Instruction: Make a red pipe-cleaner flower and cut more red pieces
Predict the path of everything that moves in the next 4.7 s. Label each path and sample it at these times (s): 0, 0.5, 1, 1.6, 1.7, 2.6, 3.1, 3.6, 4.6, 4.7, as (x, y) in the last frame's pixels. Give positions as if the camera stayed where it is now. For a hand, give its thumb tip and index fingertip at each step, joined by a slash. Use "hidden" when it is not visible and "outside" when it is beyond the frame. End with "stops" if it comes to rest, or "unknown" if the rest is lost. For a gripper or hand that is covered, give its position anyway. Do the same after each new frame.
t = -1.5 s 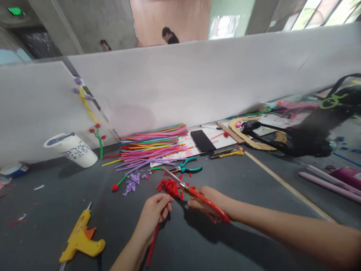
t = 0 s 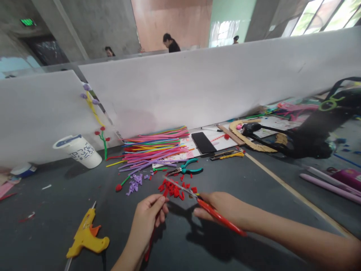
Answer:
red and yellow handled scissors: (201, 202) (201, 218) (200, 216) (196, 207) (194, 204) (189, 194) (188, 200) (189, 197) (204, 217) (203, 217)
red pipe cleaner: (154, 230) (158, 227) (158, 224) (156, 226) (157, 223) (168, 232) (170, 233) (182, 214) (159, 219) (158, 220)
left hand: (167, 196)/(170, 201) (169, 196)/(171, 210) (169, 193)/(171, 208) (170, 193)/(170, 202) (171, 193)/(171, 200) (183, 206)/(181, 222) (186, 209)/(184, 227) (188, 212)/(185, 229) (169, 193)/(172, 203) (168, 194)/(171, 203)
right hand: (193, 211)/(204, 213) (196, 230)/(208, 232) (194, 225)/(208, 231) (189, 215)/(207, 220) (187, 209)/(204, 217) (180, 208)/(185, 208) (188, 211)/(189, 211) (194, 211)/(194, 212) (198, 227)/(210, 232) (197, 226)/(209, 233)

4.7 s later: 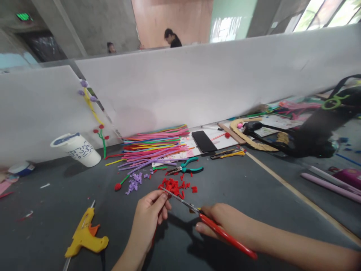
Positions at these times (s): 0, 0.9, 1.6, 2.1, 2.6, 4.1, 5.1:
red and yellow handled scissors: (204, 218) (203, 216) (201, 213) (198, 209) hidden (190, 195) (203, 218)
red pipe cleaner: (158, 220) (159, 214) (159, 213) (160, 218) (159, 222) (175, 203) (161, 216)
left hand: (169, 193)/(171, 203) (168, 191)/(170, 204) (168, 190)/(169, 203) (173, 193)/(173, 199) (173, 194)/(174, 199) (176, 205)/(177, 212) (170, 195)/(172, 208)
right hand: (197, 227)/(210, 233) (197, 224)/(210, 231) (194, 220)/(209, 230) (192, 216)/(210, 220) unknown

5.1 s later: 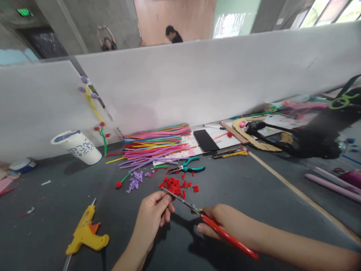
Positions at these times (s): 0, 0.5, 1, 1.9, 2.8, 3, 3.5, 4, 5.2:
red and yellow handled scissors: (205, 218) (201, 213) (196, 206) (189, 201) (205, 208) (204, 220) (205, 218) (205, 218) (194, 196)
red pipe cleaner: (162, 215) (158, 219) (159, 215) (168, 236) (164, 196) (161, 215) (162, 215) (162, 214) (168, 211)
left hand: (172, 194)/(173, 208) (170, 192)/(171, 203) (172, 192)/(171, 198) (184, 212)/(184, 231) (167, 196)/(170, 200) (172, 195)/(173, 202) (172, 195)/(173, 206) (171, 195)/(172, 208) (177, 197)/(178, 206)
right hand: (199, 228)/(214, 234) (192, 220)/(210, 227) (189, 211)/(206, 222) (189, 214)/(189, 216) (198, 216)/(209, 218) (200, 230)/(213, 234) (198, 226)/(212, 233) (199, 226)/(212, 235) (193, 211)/(198, 212)

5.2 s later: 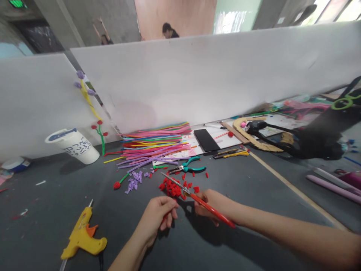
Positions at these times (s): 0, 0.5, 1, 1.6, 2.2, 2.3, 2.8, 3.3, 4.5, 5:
red and yellow handled scissors: (195, 198) (190, 204) (191, 202) (198, 196) (207, 226) (207, 225) (206, 222) (199, 210) (189, 211) (189, 202)
red pipe cleaner: (168, 214) (182, 219) (183, 219) (174, 203) (169, 200) (169, 200) (168, 197) (163, 203) (184, 223) (185, 218)
left hand: (178, 199)/(179, 208) (187, 220)/(185, 230) (189, 220)/(187, 232) (176, 206)/(178, 213) (171, 198)/(173, 207) (170, 198)/(173, 207) (170, 196)/(171, 207) (172, 192)/(172, 199) (191, 221)/(189, 235) (189, 221)/(184, 229)
right hand: (194, 213)/(199, 214) (189, 220)/(187, 221) (188, 221)/(190, 221) (192, 206)/(202, 211) (201, 236)/(216, 241) (201, 236)/(215, 242) (199, 230)/(215, 238) (191, 219)/(210, 225) (191, 223)/(194, 224) (192, 215)/(192, 219)

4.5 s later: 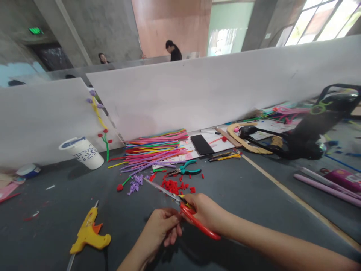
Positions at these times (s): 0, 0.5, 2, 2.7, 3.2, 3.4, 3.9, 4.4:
red and yellow handled scissors: (184, 206) (184, 199) (200, 218) (199, 217) (194, 205) (192, 201) (183, 198) (186, 198)
red pipe cleaner: (179, 216) (180, 213) (167, 196) (167, 194) (168, 194) (167, 194) (176, 208) (180, 213)
left hand: (185, 212)/(183, 227) (183, 214)/(180, 222) (168, 194)/(169, 208) (167, 194)/(169, 207) (171, 190)/(171, 197) (170, 191)/(171, 198) (177, 204)/(179, 216) (182, 212)/(182, 225)
right hand: (186, 217)/(188, 217) (187, 210)/(187, 213) (194, 225)/(209, 233) (192, 222)/(206, 229) unknown

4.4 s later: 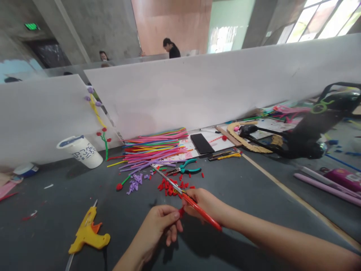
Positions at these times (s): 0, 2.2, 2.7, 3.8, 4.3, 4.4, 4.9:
red and yellow handled scissors: (186, 197) (192, 205) (182, 197) (196, 187) (196, 186) (196, 185) (199, 182)
red pipe cleaner: (180, 212) (168, 193) (175, 207) hidden hidden hidden hidden
left hand: (182, 211)/(182, 224) (168, 192)/(170, 197) (177, 206)/(178, 221) (126, 191)/(128, 187) unknown
right hand: (189, 210)/(187, 211) (185, 207)/(199, 221) (179, 209)/(179, 208) (192, 189)/(195, 190) (191, 191)/(192, 189) unknown

